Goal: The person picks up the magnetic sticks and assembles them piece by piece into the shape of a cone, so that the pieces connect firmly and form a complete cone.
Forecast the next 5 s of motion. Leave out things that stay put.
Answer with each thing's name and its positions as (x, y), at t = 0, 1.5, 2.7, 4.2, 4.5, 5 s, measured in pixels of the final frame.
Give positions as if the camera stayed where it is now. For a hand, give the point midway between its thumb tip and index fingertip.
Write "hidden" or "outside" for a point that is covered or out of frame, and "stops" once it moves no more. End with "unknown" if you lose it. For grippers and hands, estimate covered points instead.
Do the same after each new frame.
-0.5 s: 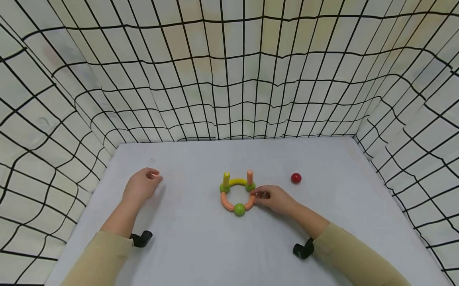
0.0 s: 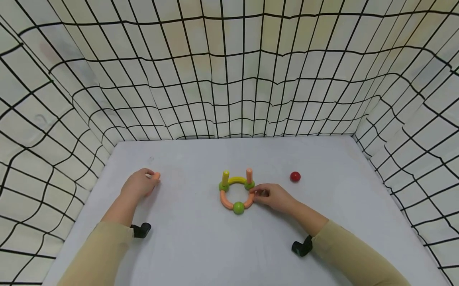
orange straight magnetic stick: (153, 179) (176, 180) (224, 193) (238, 193) stops
left hand: (148, 177) (170, 177) (218, 191) (230, 187) (226, 185) (216, 179)
right hand: (243, 196) (243, 196) (242, 196) (242, 196) (242, 195) (254, 191)

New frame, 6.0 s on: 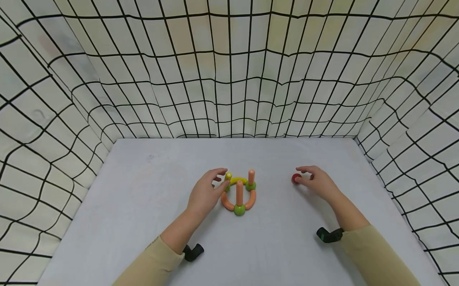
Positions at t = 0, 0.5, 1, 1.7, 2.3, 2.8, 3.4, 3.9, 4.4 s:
red magnetic ball: (296, 179) (297, 179) (299, 180) (283, 169) (261, 165) (253, 167) (246, 171) (241, 174) hidden
right hand: (287, 174) (285, 178) (288, 178) (273, 169) (252, 165) (244, 168) (236, 172) (230, 175) unknown

